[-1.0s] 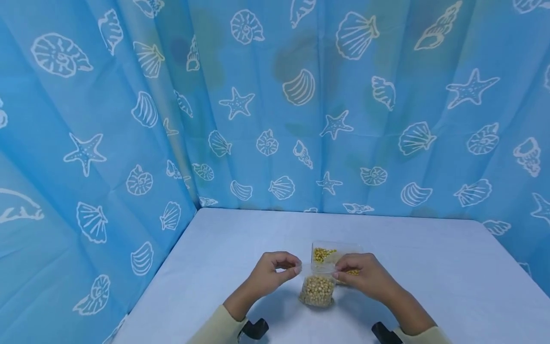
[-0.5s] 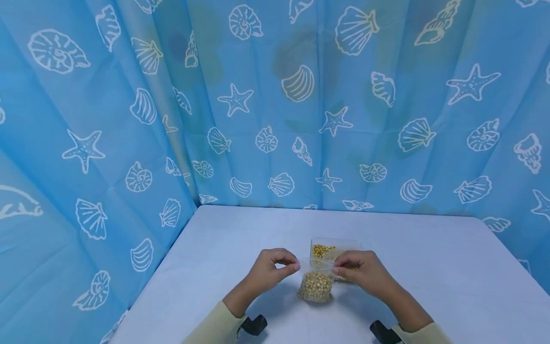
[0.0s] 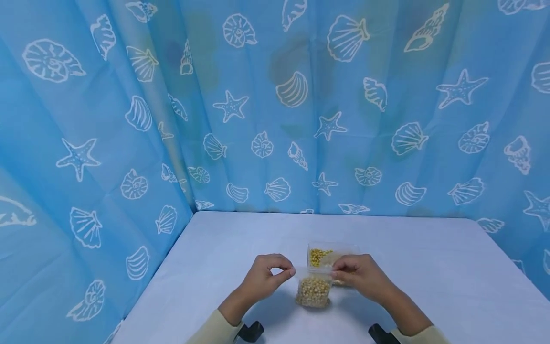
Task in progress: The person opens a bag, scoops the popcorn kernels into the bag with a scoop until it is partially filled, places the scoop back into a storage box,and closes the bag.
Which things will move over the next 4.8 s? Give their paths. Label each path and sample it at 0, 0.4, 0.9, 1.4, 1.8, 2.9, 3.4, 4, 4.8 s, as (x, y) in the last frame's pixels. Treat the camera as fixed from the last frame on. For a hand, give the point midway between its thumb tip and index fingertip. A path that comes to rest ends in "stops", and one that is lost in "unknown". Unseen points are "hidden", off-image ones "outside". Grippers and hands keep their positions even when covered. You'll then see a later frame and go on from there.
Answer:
clear plastic bag of popcorn kernels: (314, 290) (313, 289) (314, 290) (314, 291) (314, 292) (315, 294) (313, 295) (314, 298) (315, 301)
right hand: (333, 269) (329, 269) (327, 270) (327, 274) (326, 275) (319, 276) (317, 277) (314, 282) (313, 283)

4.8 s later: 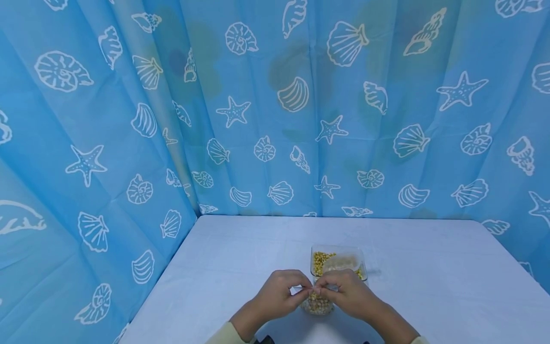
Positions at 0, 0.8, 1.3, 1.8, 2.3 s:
left hand: (317, 285) (311, 280) (306, 277) (304, 276) (302, 273)
right hand: (316, 286) (324, 280) (329, 279) (333, 278) (336, 276)

